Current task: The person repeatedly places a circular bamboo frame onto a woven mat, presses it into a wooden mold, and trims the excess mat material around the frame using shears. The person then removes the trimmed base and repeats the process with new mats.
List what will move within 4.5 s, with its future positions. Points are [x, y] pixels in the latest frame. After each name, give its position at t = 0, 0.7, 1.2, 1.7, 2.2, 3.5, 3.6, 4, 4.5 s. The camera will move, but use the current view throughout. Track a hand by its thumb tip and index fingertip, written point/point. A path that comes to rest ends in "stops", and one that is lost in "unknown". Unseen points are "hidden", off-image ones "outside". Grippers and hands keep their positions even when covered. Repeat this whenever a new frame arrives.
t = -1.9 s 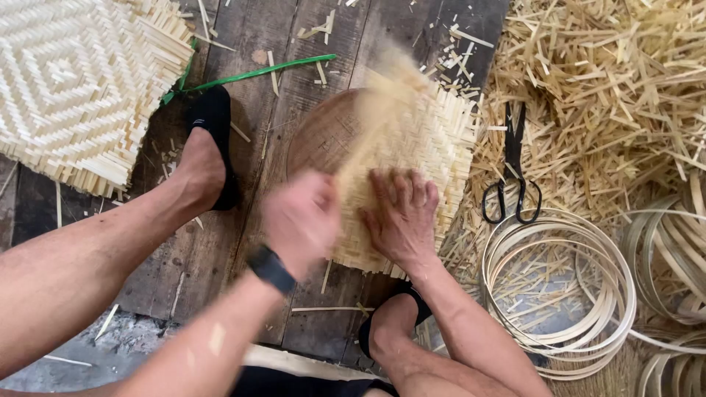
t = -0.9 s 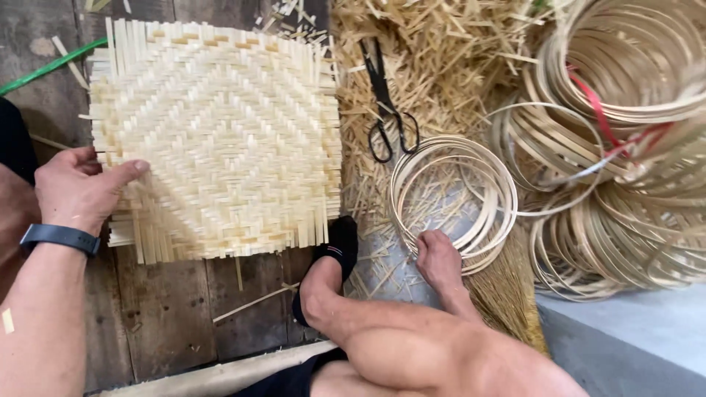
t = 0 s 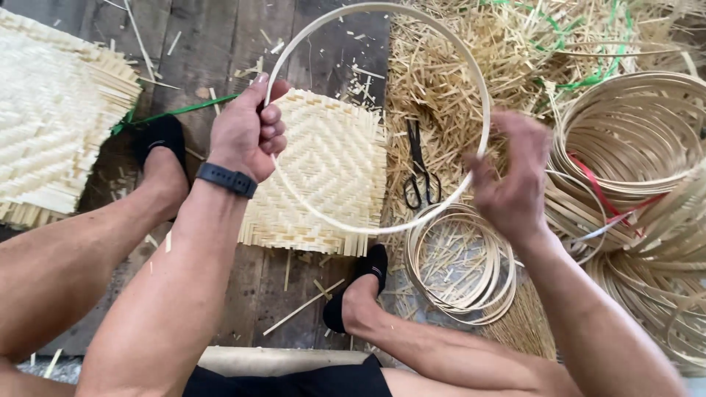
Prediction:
woven bamboo mat: [314, 174] [314, 174] [314, 174] [314, 174] [314, 174] [301, 183] [301, 184] [313, 171] [315, 121]
bamboo hoop: [377, 118] [315, 152] [308, 168] [309, 167] [310, 166] [301, 186] [300, 187] [309, 175] [312, 121]
left hand: [261, 78]/[282, 90] [243, 129]/[239, 119] [241, 166]/[235, 158] [244, 166]/[237, 163] [244, 165]/[238, 160] [305, 120]/[299, 130] [299, 120]/[301, 124] [271, 114]/[262, 134] [223, 88]/[242, 99]
right hand: [454, 166]/[468, 135] [388, 158]/[392, 152] [371, 171]/[375, 162] [371, 171]/[373, 167] [372, 175]/[372, 173] [352, 136]/[346, 157] [354, 139]/[345, 156] [372, 129]/[364, 155] [418, 124]/[383, 139]

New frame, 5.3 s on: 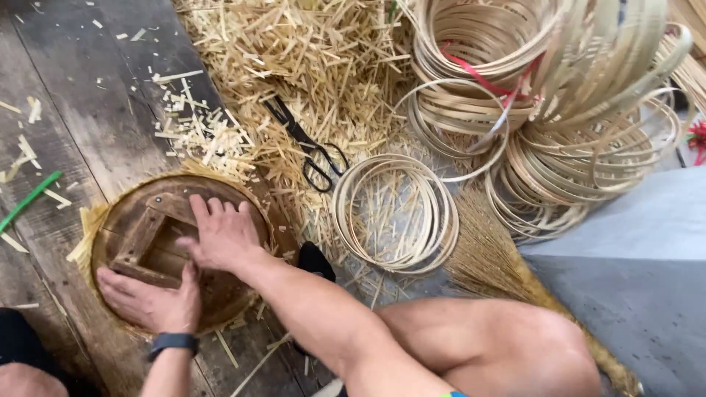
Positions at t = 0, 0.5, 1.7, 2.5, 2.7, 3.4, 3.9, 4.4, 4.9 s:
woven bamboo mat: [180, 251] [183, 259] [182, 278] [185, 274] [191, 270] [183, 268] [185, 266] [187, 272] [176, 285]
bamboo hoop: [180, 254] [183, 258] [179, 277] [184, 274] [190, 270] [184, 267] [185, 266] [188, 271] [177, 284]
round wooden mold: [180, 254] [182, 256] [180, 275] [183, 271] [192, 268] [183, 266] [184, 264] [189, 270] [180, 284]
black shears: [306, 143] [306, 143] [312, 174] [275, 215] [262, 206] [278, 202] [275, 199] [271, 206] [266, 217]
left hand: [188, 260]/[104, 269] [177, 276]/[101, 261] [177, 268]/[116, 251] [244, 283]/[217, 239] [249, 285]/[224, 238] [249, 281]/[200, 241] [236, 307]/[211, 252] [210, 330]/[219, 269] [250, 270]/[177, 243]
right hand: [179, 243]/[197, 198] [202, 245]/[189, 196] [329, 206]/[341, 180] [304, 221]/[307, 216] [296, 219]/[304, 206] [310, 206]/[318, 208] [316, 197]/[322, 199] [302, 211]/[318, 208] [287, 228]/[308, 217]

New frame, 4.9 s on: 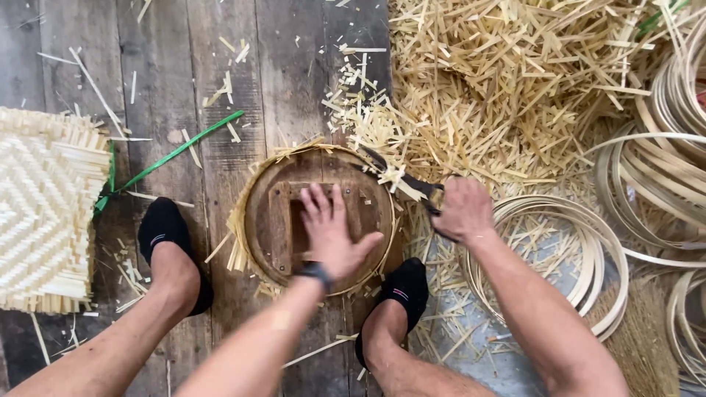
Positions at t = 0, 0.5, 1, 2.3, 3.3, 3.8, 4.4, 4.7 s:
black shears: [413, 185] [404, 176] [408, 172] [420, 181] [417, 189] [444, 176] [422, 182] [415, 179]
left hand: [380, 232]/[329, 182] [356, 251]/[352, 188] [340, 266]/[369, 206] [346, 273]/[350, 210] [366, 244]/[324, 187] [354, 259]/[350, 200] [330, 276]/[357, 227] [335, 279]/[359, 232]
right hand: [426, 203]/[453, 200] [430, 202]/[449, 192] [434, 194]/[444, 185] [458, 193]/[464, 200] [447, 208]/[457, 204] [464, 196]/[472, 206] [450, 198]/[462, 207] [441, 196]/[458, 195]

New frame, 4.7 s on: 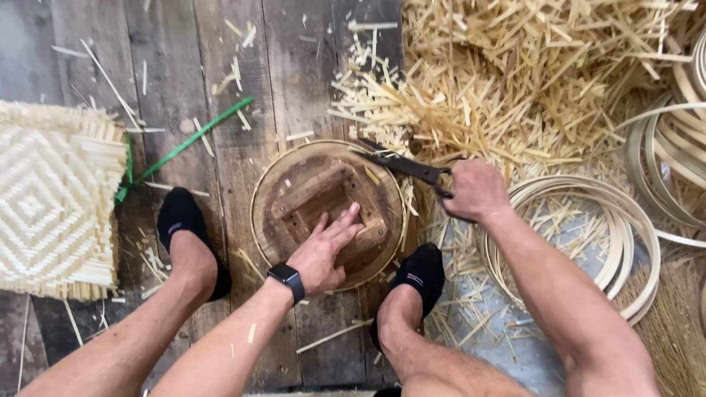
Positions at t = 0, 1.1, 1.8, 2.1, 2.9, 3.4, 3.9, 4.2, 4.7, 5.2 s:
woven bamboo mat: [329, 215] [327, 210] [332, 215] [328, 223] [335, 194] [313, 281] outside outside hidden hidden
woven bamboo mat: [29, 205] [29, 205] [29, 205] [29, 205] [29, 205] [29, 205] [29, 205] [17, 225] outside [178, 179]
bamboo hoop: [329, 215] [327, 210] [332, 215] [328, 222] [334, 195] [319, 266] outside outside hidden hidden
round wooden mold: [329, 214] [329, 214] [333, 216] [330, 223] [336, 193] [333, 240] [386, 215] [371, 196] [334, 191] [334, 191]
black shears: [417, 170] [474, 152] stops
left hand: [337, 271]/[361, 224] [386, 159]/[374, 150] [294, 156]/[291, 151] [262, 230]/[264, 231] [266, 215]/[280, 222] [301, 287]/[305, 294] [210, 170]/[169, 150] [127, 226]/[116, 230] outside [259, 248]/[266, 223]
right hand: [446, 187]/[463, 186] [399, 217]/[401, 219] [399, 228]/[405, 228] [396, 235]/[399, 233] [357, 226]/[380, 192] [366, 266]/[383, 255] [449, 221]/[429, 218] [445, 198]/[419, 189] [365, 263]/[369, 284] [442, 201]/[406, 199]

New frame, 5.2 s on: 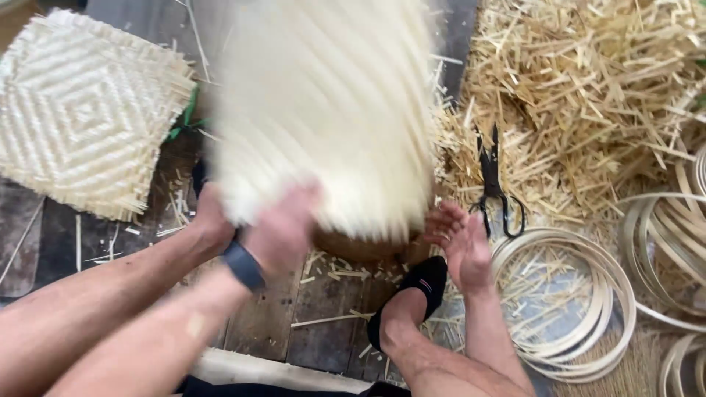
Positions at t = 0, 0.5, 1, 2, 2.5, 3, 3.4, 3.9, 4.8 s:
woven bamboo mat: [322, 110] [364, 177] [376, 176] [354, 172] [365, 171] stops
bamboo hoop: hidden hidden hidden [551, 288] outside [480, 141] [379, 164] [362, 190] [352, 174]
left hand: [303, 209]/[318, 188] [290, 176]/[282, 174] [316, 188]/[312, 202] [289, 165]/[272, 151] [277, 147]/[236, 119] [321, 85]/[362, 98] [263, 104]/[280, 124] [262, 116]/[261, 147] [278, 133]/[277, 129]
right hand: [473, 211]/[440, 204] [430, 204]/[434, 201] [354, 231]/[363, 192] [479, 310]/[499, 305] [612, 332]/[614, 328] [481, 314]/[485, 279] [542, 131]/[494, 154] [515, 158]/[477, 179] [438, 191]/[448, 171]

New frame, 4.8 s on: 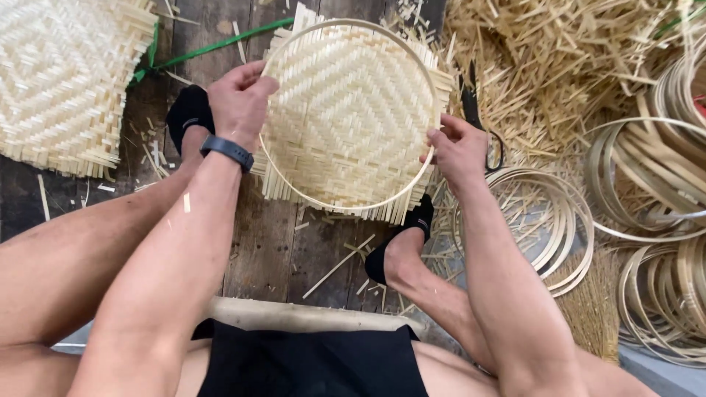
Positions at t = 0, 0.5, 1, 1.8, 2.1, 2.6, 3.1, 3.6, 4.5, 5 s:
woven bamboo mat: [351, 119] [351, 119] [351, 119] [351, 119] [363, 123] [353, 155] [349, 139] [344, 142] [351, 151] [345, 165]
bamboo hoop: [349, 115] [350, 123] [352, 122] [352, 123] [365, 121] [356, 148] [352, 130] [346, 141] [354, 148] [347, 154]
left hand: [267, 72]/[265, 69] [275, 118]/[270, 106] [278, 115]/[273, 108] [320, 66]/[303, 43] [372, 51]/[370, 55] [370, 58]/[352, 80] [376, 72]/[359, 49] [281, 80]/[265, 112] [304, 110]/[289, 114] [340, 106]/[331, 89]
right hand: [432, 132]/[439, 113] [425, 130]/[432, 120] [426, 127]/[432, 125] [356, 162]/[377, 118] [310, 196]/[326, 147] [400, 78]/[402, 108] [389, 79]/[399, 73] [427, 122]/[422, 142] [424, 147]/[428, 146] [371, 105]/[376, 110]

